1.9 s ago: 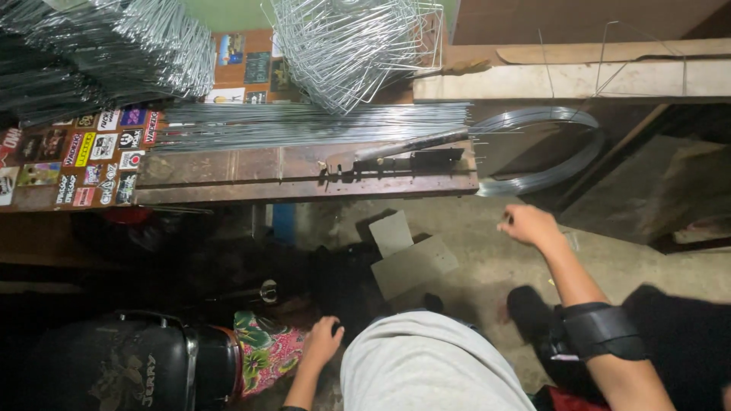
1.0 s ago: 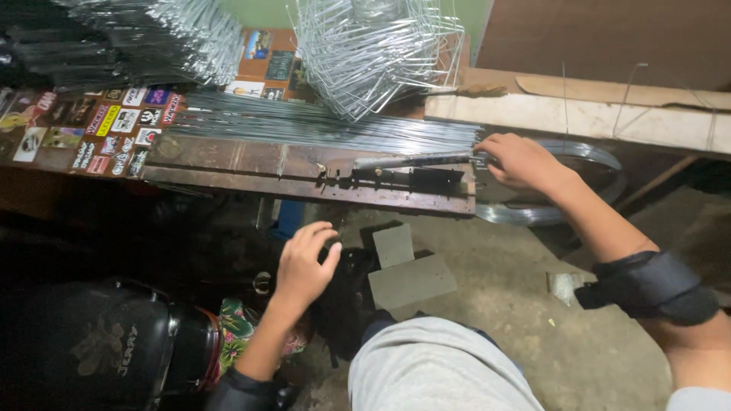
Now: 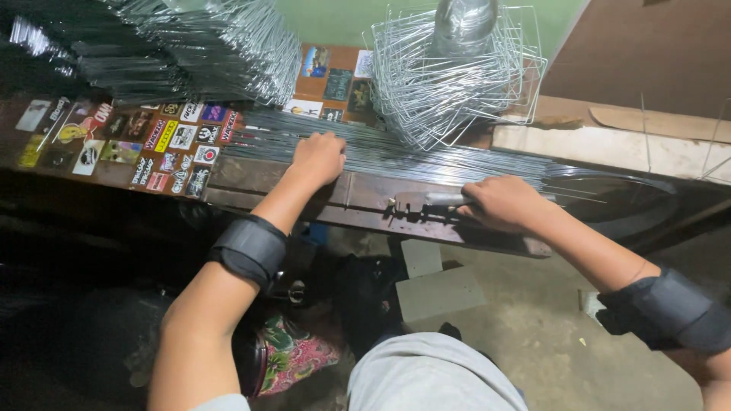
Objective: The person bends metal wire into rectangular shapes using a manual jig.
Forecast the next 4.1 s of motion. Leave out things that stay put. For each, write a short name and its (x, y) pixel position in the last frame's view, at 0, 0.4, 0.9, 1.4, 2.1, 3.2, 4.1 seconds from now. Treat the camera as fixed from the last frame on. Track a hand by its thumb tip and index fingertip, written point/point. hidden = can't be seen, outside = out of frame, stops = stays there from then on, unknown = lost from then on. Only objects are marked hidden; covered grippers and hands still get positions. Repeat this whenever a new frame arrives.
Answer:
metal bending lever: (489, 200) (491, 204) (488, 205) (490, 207) (482, 187) (613, 208) (597, 213)
thin steel wire: hidden hidden hidden hidden (397, 154) (607, 243) (588, 230)
left hand: (343, 159)/(340, 155) (347, 164)/(347, 160) (342, 155)/(347, 154) (343, 161)/(348, 161) (324, 143)/(338, 138) (435, 217)/(456, 212) (424, 211)/(436, 206)
right hand: (460, 214)/(476, 200) (462, 214)/(476, 201) (459, 214)/(473, 201) (459, 215)/(474, 203) (485, 206)/(493, 185) (615, 244)/(630, 237) (606, 230)/(620, 225)

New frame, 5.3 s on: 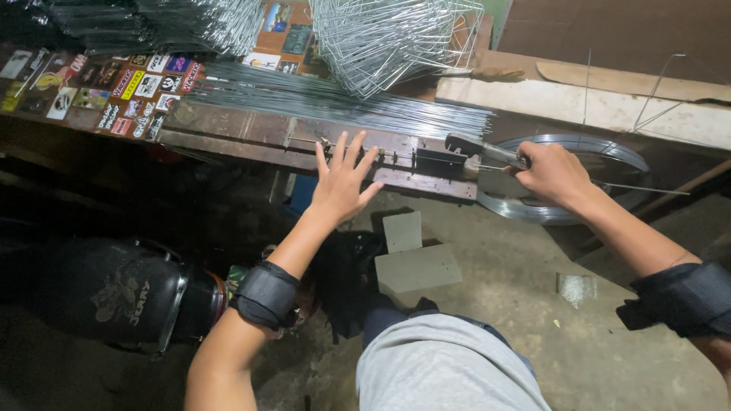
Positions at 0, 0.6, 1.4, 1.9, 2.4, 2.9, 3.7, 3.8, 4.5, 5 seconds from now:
metal bending lever: (509, 158) (512, 160) (551, 146) (581, 100) (519, 95) (485, 91) (482, 94) (490, 98) (530, 123) (545, 154)
thin steel wire: (485, 167) (479, 166) (476, 166) (467, 166) (458, 163) (466, 166) (465, 162) (464, 164) (468, 163) (466, 170)
right hand: (509, 171)/(523, 163) (506, 172)/(518, 167) (546, 158)/(548, 142) (539, 138)/(548, 119) (508, 131)/(517, 123) (480, 122)/(489, 117) (482, 125)/(486, 117) (485, 124)/(490, 117) (518, 150)/(521, 143) (520, 170)/(529, 169)

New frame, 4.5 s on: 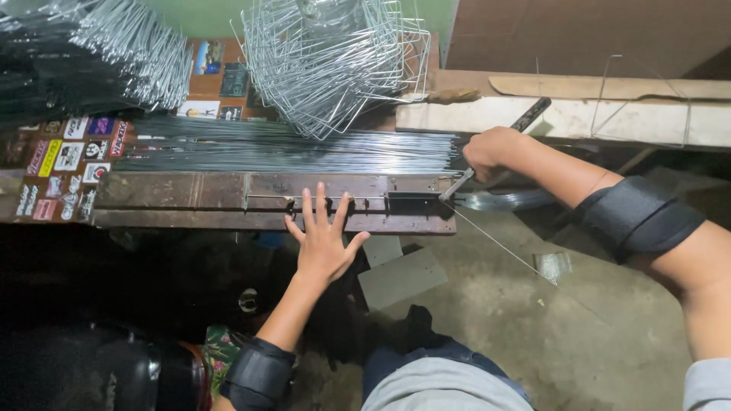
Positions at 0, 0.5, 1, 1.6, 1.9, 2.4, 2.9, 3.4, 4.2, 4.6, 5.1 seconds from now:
metal bending lever: (497, 148) (516, 178) (525, 200) (529, 212) (533, 200) (544, 210) (525, 189) (531, 185) (531, 218) stops
thin steel wire: (445, 202) (445, 210) (443, 214) (442, 216) (443, 216) (443, 220) (442, 215) (440, 212) (438, 214) (438, 215) (442, 220)
right hand: (489, 176)/(491, 168) (495, 196)/(502, 193) (497, 210)/(506, 209) (495, 218)/(503, 214) (496, 219)/(503, 210) (506, 220)/(518, 209) (495, 205)/(504, 197) (497, 204)/(506, 194) (495, 219)/(503, 217) (493, 219)/(499, 217) (498, 224)/(509, 217)

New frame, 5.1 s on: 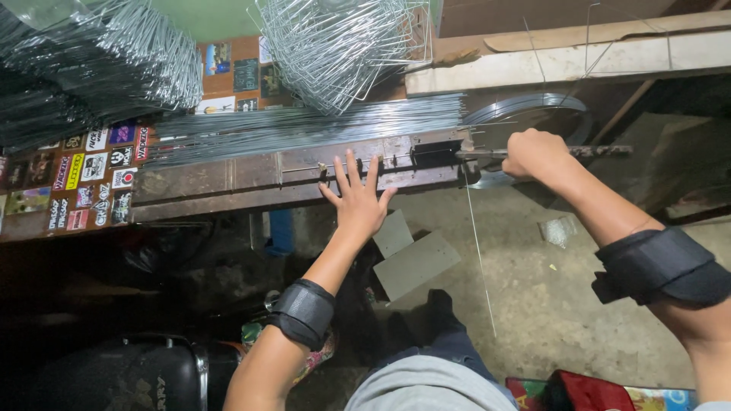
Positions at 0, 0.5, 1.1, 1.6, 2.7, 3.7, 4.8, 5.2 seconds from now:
metal bending lever: (544, 153) (498, 203) (492, 206) (529, 154) (537, 126) (531, 130) (496, 74) (468, 74)
thin steel wire: (464, 163) (468, 167) (464, 165) (454, 142) (406, 174) (410, 160) (404, 162) (401, 161)
left hand: (393, 189)/(374, 158) (395, 191)/(373, 158) (389, 188)/(371, 155) (397, 147)/(404, 139) (418, 227)/(402, 188) (400, 188)/(395, 164) (402, 202)/(390, 165) (399, 200)/(389, 165)
right hand: (514, 163)/(523, 157) (472, 202)/(471, 204) (467, 202)/(467, 204) (504, 159)/(506, 157) (513, 142)/(508, 135) (512, 141)/(500, 134) (487, 106)/(488, 103) (471, 104)/(477, 98)

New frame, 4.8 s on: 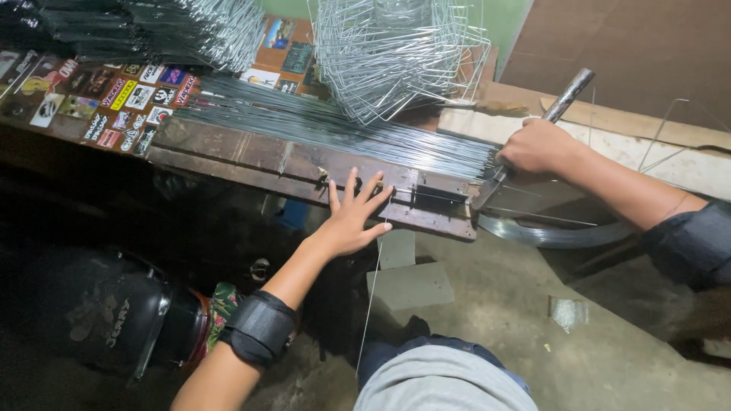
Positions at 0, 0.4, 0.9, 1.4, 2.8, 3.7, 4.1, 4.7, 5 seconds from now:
metal bending lever: (537, 135) (506, 125) (490, 125) (518, 144) (559, 226) (557, 240) (549, 235) (489, 265) (485, 245)
left hand: (389, 230)/(390, 190) (387, 227)/(389, 189) (385, 226)/(388, 188) (384, 227)/(389, 188) (391, 230)/(396, 185) (389, 231)/(394, 187) (389, 231)/(394, 188) (386, 218)/(390, 178) (374, 205)/(391, 174)
right hand: (515, 164)/(517, 161) (499, 157)/(507, 153) (488, 153)/(494, 149) (510, 168)/(512, 162) (522, 229)/(532, 223) (512, 237)/(528, 231) (518, 231)/(530, 230) (462, 251)/(464, 255) (450, 236)/(459, 238)

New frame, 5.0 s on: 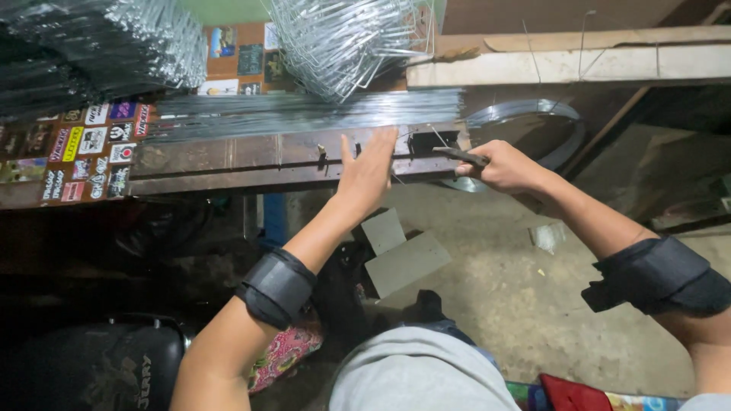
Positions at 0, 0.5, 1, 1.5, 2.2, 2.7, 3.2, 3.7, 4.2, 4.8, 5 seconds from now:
metal bending lever: (491, 169) (520, 149) (520, 140) (494, 141) (496, 142) (492, 142) (493, 133) (525, 93) (486, 77) (462, 82) (470, 85)
thin steel wire: (405, 143) (381, 146) (386, 150) (383, 156) (385, 156) (381, 155) (380, 157) (378, 156) stops
left hand: (384, 166)/(394, 131) (367, 181)/(373, 163) (367, 185)/(366, 151) (355, 192)/(355, 156) (362, 195)/(356, 164) (359, 184)/(357, 158) (361, 190)/(356, 161) (359, 192)/(353, 159) stops
right hand: (460, 171)/(466, 173) (499, 159)/(486, 148) (503, 145)/(490, 132) (481, 144)/(468, 136) (465, 142)/(472, 142) (465, 148)/(466, 145) (479, 140)/(477, 138) (509, 126)/(508, 114) (481, 107)/(488, 102) (465, 111)/(466, 104) (473, 113)/(474, 108)

